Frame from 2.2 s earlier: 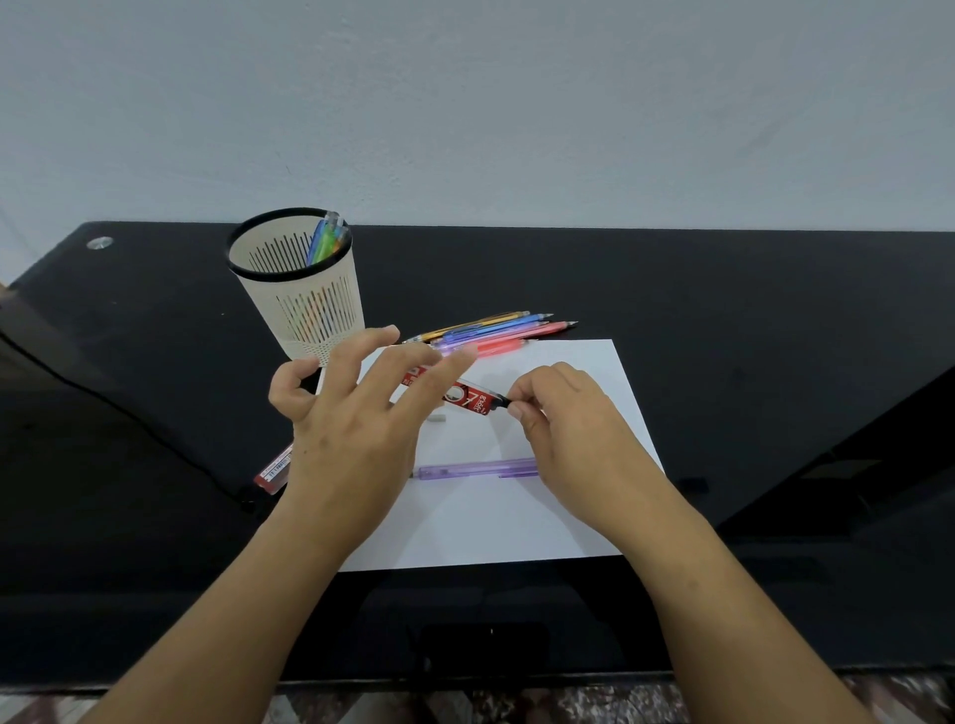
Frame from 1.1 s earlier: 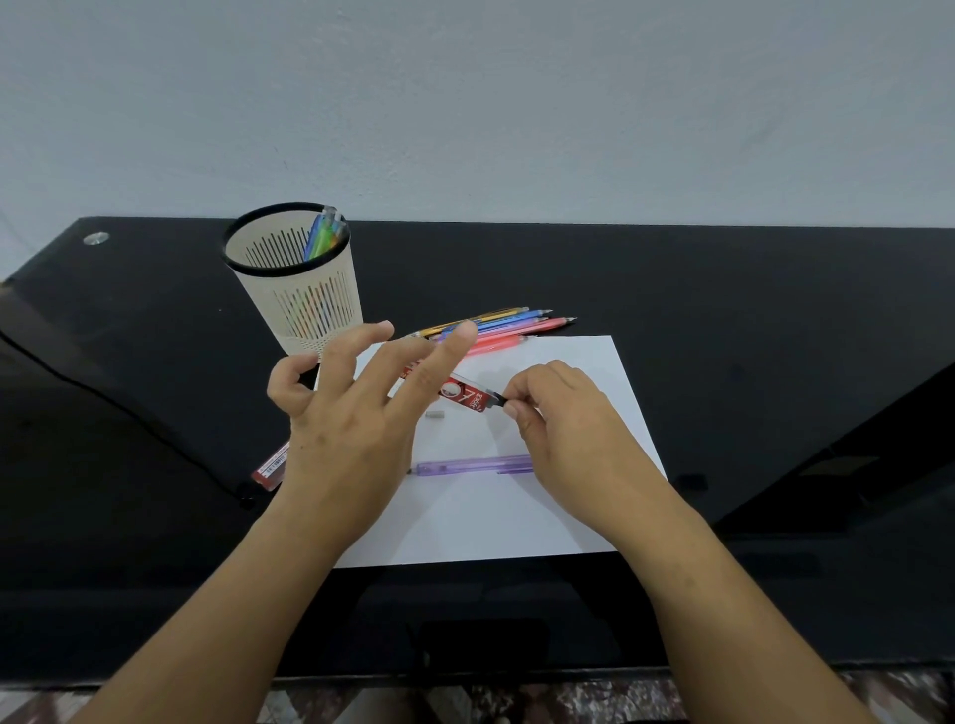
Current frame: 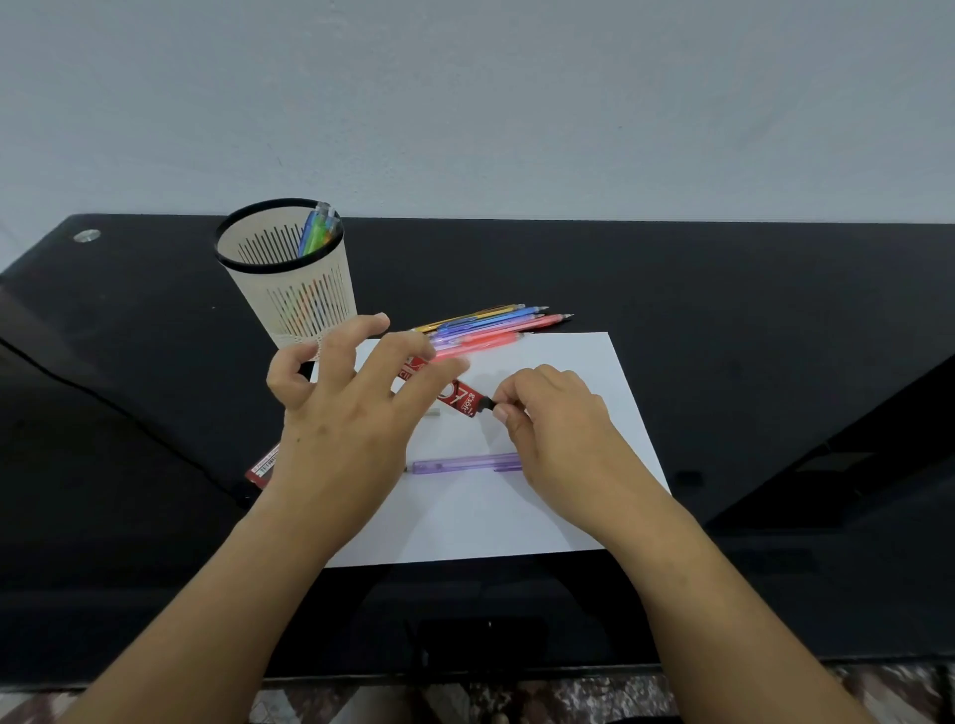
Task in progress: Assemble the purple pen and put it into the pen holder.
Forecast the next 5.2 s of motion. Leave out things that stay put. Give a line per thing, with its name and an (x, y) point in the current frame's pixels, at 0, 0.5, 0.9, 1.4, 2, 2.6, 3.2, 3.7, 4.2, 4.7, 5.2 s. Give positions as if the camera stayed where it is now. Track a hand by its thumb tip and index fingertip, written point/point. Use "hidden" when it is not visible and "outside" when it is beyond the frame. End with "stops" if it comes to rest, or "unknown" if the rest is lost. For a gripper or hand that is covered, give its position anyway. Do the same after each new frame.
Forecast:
red 0.7 lead refill case: (446, 388) (445, 388) (442, 384) (435, 394) (425, 390) (454, 409) (472, 405) (360, 367) (360, 374) (336, 389) (336, 389)
thin pencil lead: hidden hidden (490, 417) (490, 416) (496, 407) (516, 373) (490, 380) (511, 389) (507, 393) (486, 411) (516, 404)
left hand: (374, 412)/(434, 349) (374, 405)/(440, 342) (382, 398)/(436, 308) (387, 415)/(428, 372) (392, 407)/(417, 369) (426, 414)/(450, 384) (450, 429)/(456, 390) (333, 391)/(342, 348) (356, 391)/(353, 358) (442, 419)/(448, 410) (479, 427)/(454, 386)
right hand: (495, 397)/(492, 407) (494, 395)/(491, 403) (495, 394)/(490, 399) (507, 405)/(502, 378) (506, 399)/(502, 394) (532, 374)/(534, 369) (514, 395)/(519, 388) (532, 388)/(528, 379) (527, 387)/(518, 374) (502, 409)/(495, 389) (515, 407)/(509, 403)

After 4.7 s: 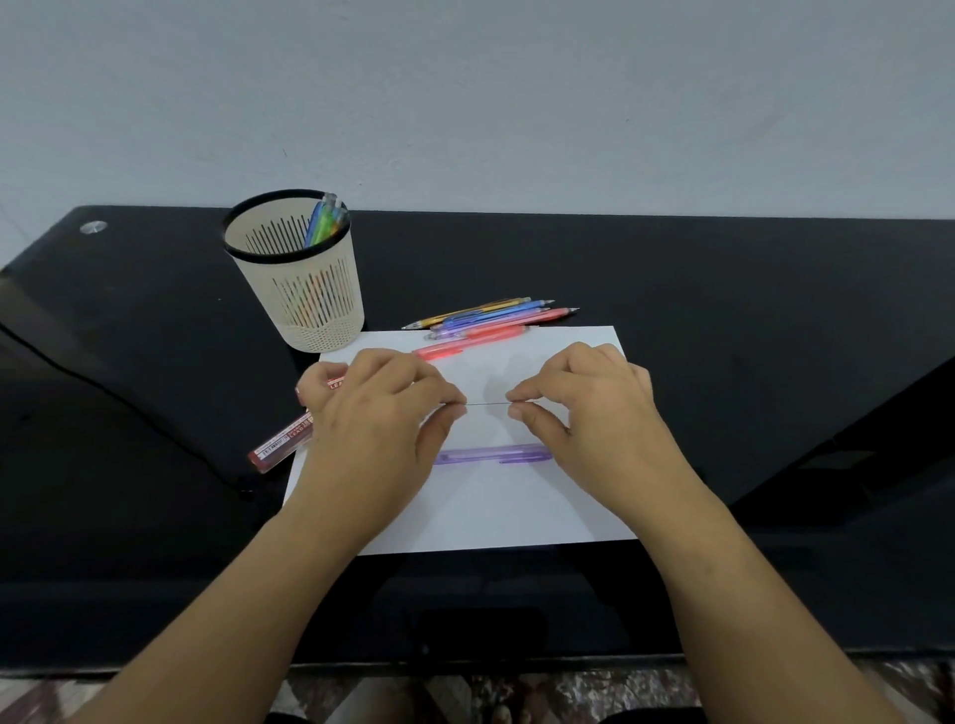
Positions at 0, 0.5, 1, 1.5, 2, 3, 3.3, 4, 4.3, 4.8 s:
purple mechanical pen: (477, 454) (477, 454) (468, 431) (419, 388) (422, 388) (436, 401) (417, 382) (408, 361) (416, 377) (430, 395)
thin pencil lead: (492, 403) (522, 397) (546, 387) (536, 389) (538, 389) (535, 398) hidden hidden hidden hidden
left hand: (448, 411)/(454, 402) (485, 419)/(460, 378) (461, 430)/(462, 421) (400, 395)/(403, 383) (405, 403)/(405, 386) (419, 409)/(420, 394) (403, 392)/(400, 378) (394, 374)/(387, 365) (400, 389)/(395, 372) (413, 400)/(414, 388)
right hand: (508, 402)/(501, 382) (521, 399)/(515, 396) (549, 384)/(545, 383) (535, 391)/(532, 387) (538, 391)/(532, 386) (518, 406)/(517, 363) (527, 395)/(547, 323) (530, 392)/(540, 340) (522, 388)/(535, 323) (552, 393)/(541, 361)

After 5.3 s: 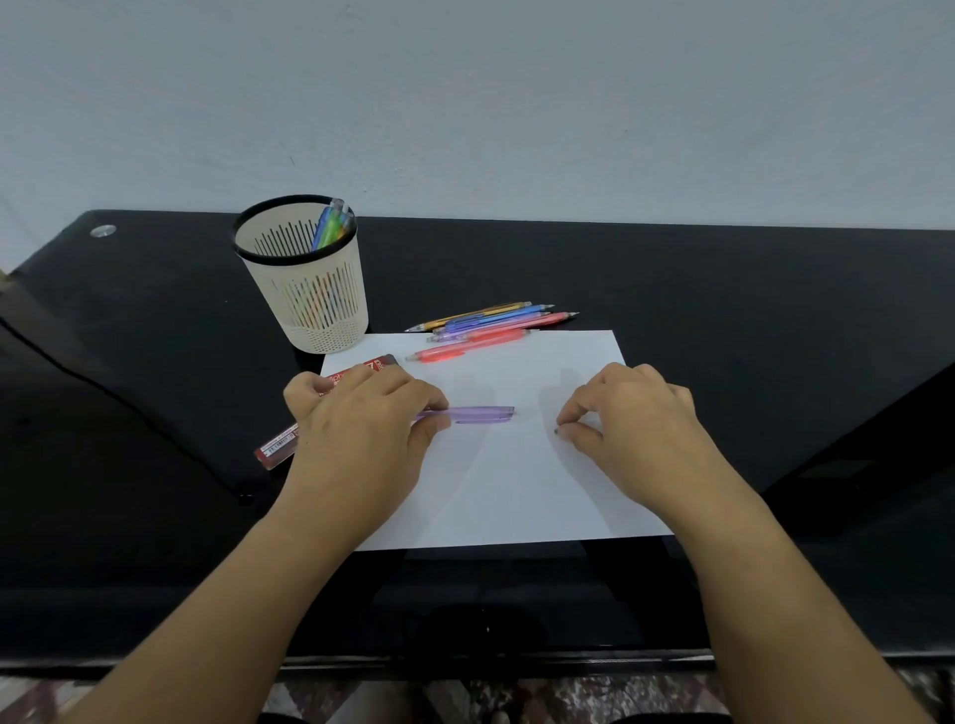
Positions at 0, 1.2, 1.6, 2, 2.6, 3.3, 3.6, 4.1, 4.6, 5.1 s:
purple mechanical pen: (451, 415) (450, 415) (448, 417) (446, 419) (419, 406) (361, 393) (397, 401) (425, 410) stops
small clear pen cap: (438, 403) (438, 403) (438, 403) (438, 403) (438, 403) (438, 403) (438, 403) (438, 403) (473, 407) (509, 411)
tiny pen eraser plug: (558, 431) (522, 410) (518, 412) (511, 417) (482, 405) (422, 386) (462, 398) (491, 409) (486, 410) (494, 410)
left hand: (435, 419)/(436, 409) (435, 419)/(437, 412) (433, 417)/(436, 412) (428, 415)/(436, 410) (393, 404)/(399, 403) (331, 390)/(338, 378) (367, 404)/(376, 398) (405, 405)/(411, 399) (398, 409)/(403, 405) (407, 410)/(411, 402)
right hand: (561, 410)/(554, 415) (530, 391)/(523, 390) (527, 393)/(520, 394) (522, 398)/(514, 397) (492, 416)/(490, 384) (447, 385)/(452, 382) (541, 395)/(541, 405) (559, 403)/(530, 372) (540, 408)/(530, 410) (526, 393)/(521, 398)

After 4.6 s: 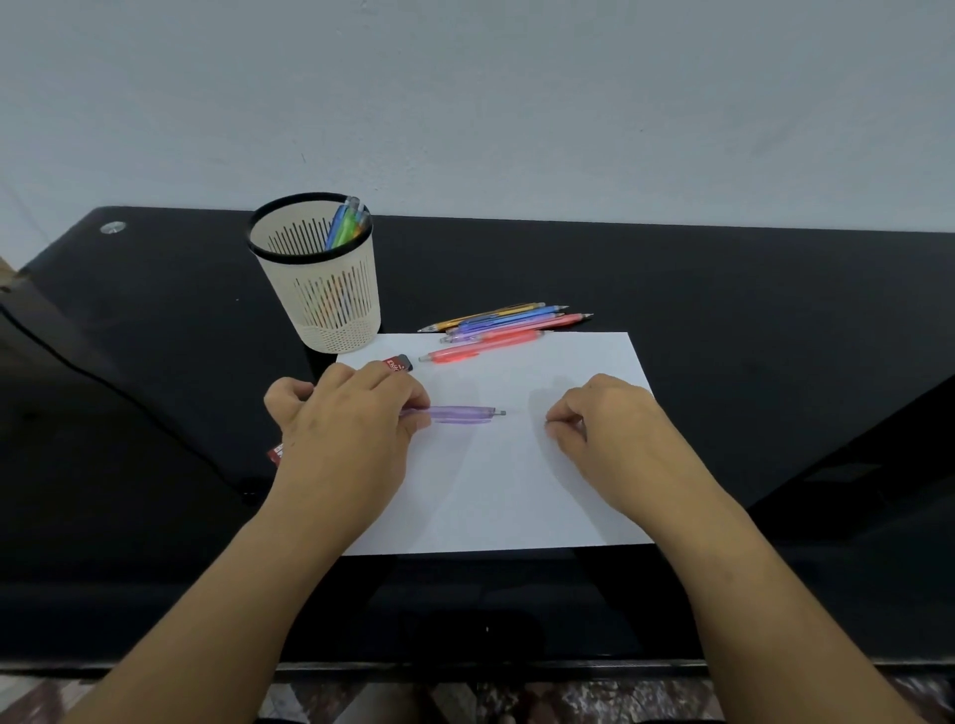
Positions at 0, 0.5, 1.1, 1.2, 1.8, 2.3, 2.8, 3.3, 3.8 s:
small clear pen cap: (491, 410) (526, 414) (517, 414) (515, 416) (507, 422) (506, 423) (506, 418) (508, 420) (511, 413)
right hand: (557, 411)/(545, 412) (543, 395)/(537, 400) (526, 401)/(521, 401) (525, 404)/(521, 404) (516, 410)/(512, 407) (515, 410)/(511, 410) (517, 406)/(510, 407) (514, 409)/(512, 414) (523, 406)/(519, 399)

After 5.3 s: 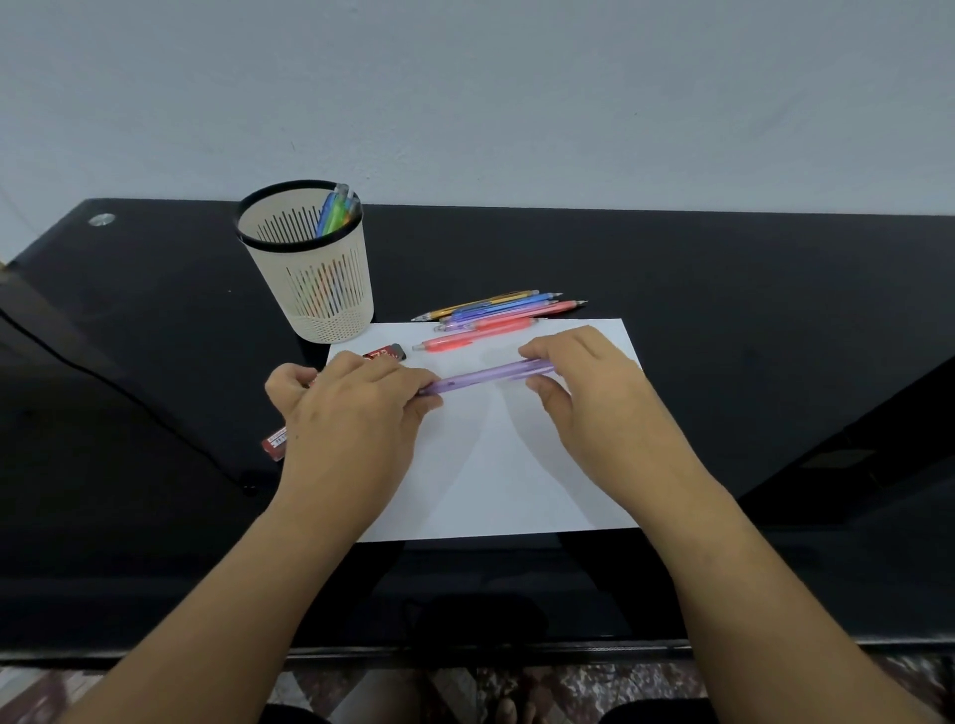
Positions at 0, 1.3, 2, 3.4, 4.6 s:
purple mechanical pen: (477, 376) (545, 340) (519, 327) (529, 339) (505, 360)
left hand: (420, 398)/(419, 382) (417, 397)/(404, 361) (428, 411)/(425, 383) (429, 410)/(430, 389) (398, 397)/(394, 360)
right hand: (532, 380)/(525, 350) (539, 344)/(537, 300) (503, 276)/(549, 224) (527, 272)/(565, 233) (528, 367)/(515, 335)

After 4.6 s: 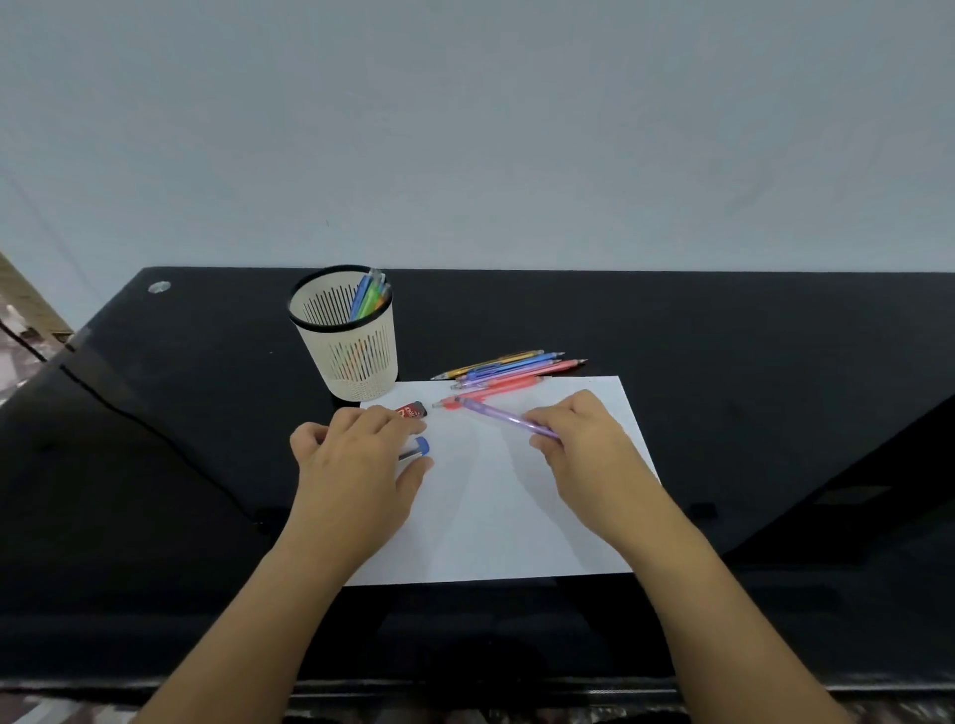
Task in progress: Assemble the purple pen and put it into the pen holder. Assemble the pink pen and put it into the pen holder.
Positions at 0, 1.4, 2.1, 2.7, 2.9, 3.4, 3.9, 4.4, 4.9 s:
purple mechanical pen: (515, 421) (398, 293) (354, 293) (374, 306) stops
pink mechanical pen: (489, 391) (489, 391) (489, 391) (489, 391) (489, 391) (489, 391) (496, 415) (509, 479) (520, 490)
left hand: (422, 453)/(418, 420) (282, 358)/(277, 317) (292, 336)/(298, 316) (314, 338)/(313, 297) (383, 353)/(380, 310) (476, 393)/(471, 363) (465, 408)/(465, 395) (472, 473)/(469, 462) (437, 485)/(426, 437)
right hand: (534, 427)/(523, 397) (437, 294)/(416, 262) (375, 274)/(377, 248) (411, 293)/(410, 278) (482, 315)/(474, 303) (534, 381)/(530, 356) (532, 398)/(526, 374) (549, 471)/(540, 461) (558, 492)/(549, 465)

